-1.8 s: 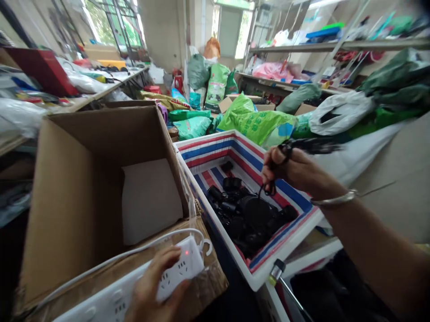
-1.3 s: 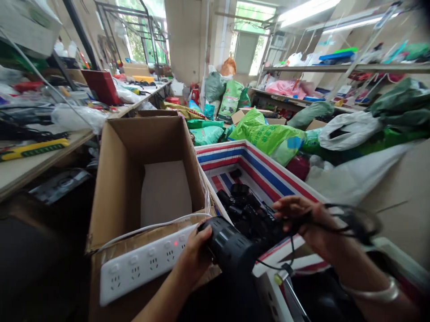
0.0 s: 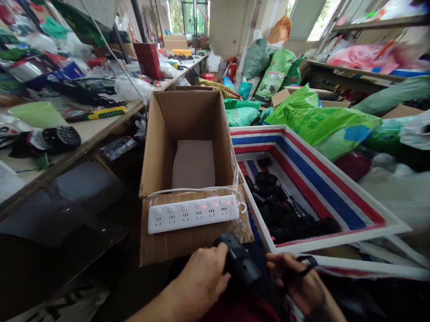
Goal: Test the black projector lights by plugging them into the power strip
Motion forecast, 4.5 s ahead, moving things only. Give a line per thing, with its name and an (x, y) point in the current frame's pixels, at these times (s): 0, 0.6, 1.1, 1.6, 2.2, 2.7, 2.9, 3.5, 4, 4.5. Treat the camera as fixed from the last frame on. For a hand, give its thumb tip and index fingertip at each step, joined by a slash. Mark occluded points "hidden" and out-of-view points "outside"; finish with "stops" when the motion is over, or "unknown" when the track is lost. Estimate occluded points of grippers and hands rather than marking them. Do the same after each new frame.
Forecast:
black projector light with cord: (239, 259) (185, 224) (194, 184) (191, 176) (183, 166) (180, 169) (181, 169) (182, 170) stops
left hand: (227, 276)/(230, 265) (164, 223)/(164, 209) (177, 195)/(168, 186) (181, 190)/(171, 186) (179, 176)/(171, 173) (176, 178)/(167, 175) (177, 178)/(168, 174) (176, 178)/(168, 174) stops
right hand: (280, 257)/(276, 257) (283, 245)/(285, 240) (240, 217)/(241, 216) (227, 210)/(224, 208) (226, 212)/(220, 208) stops

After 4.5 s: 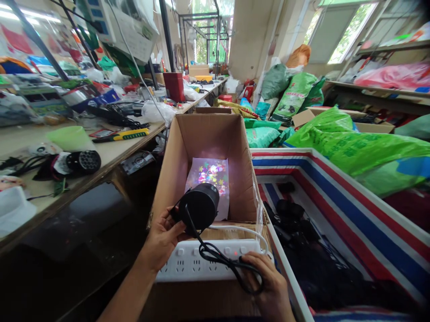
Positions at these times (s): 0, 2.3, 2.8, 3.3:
left hand: (187, 221)/(178, 211) (259, 294)/(259, 251) (226, 250)/(222, 224) (228, 254)/(226, 231)

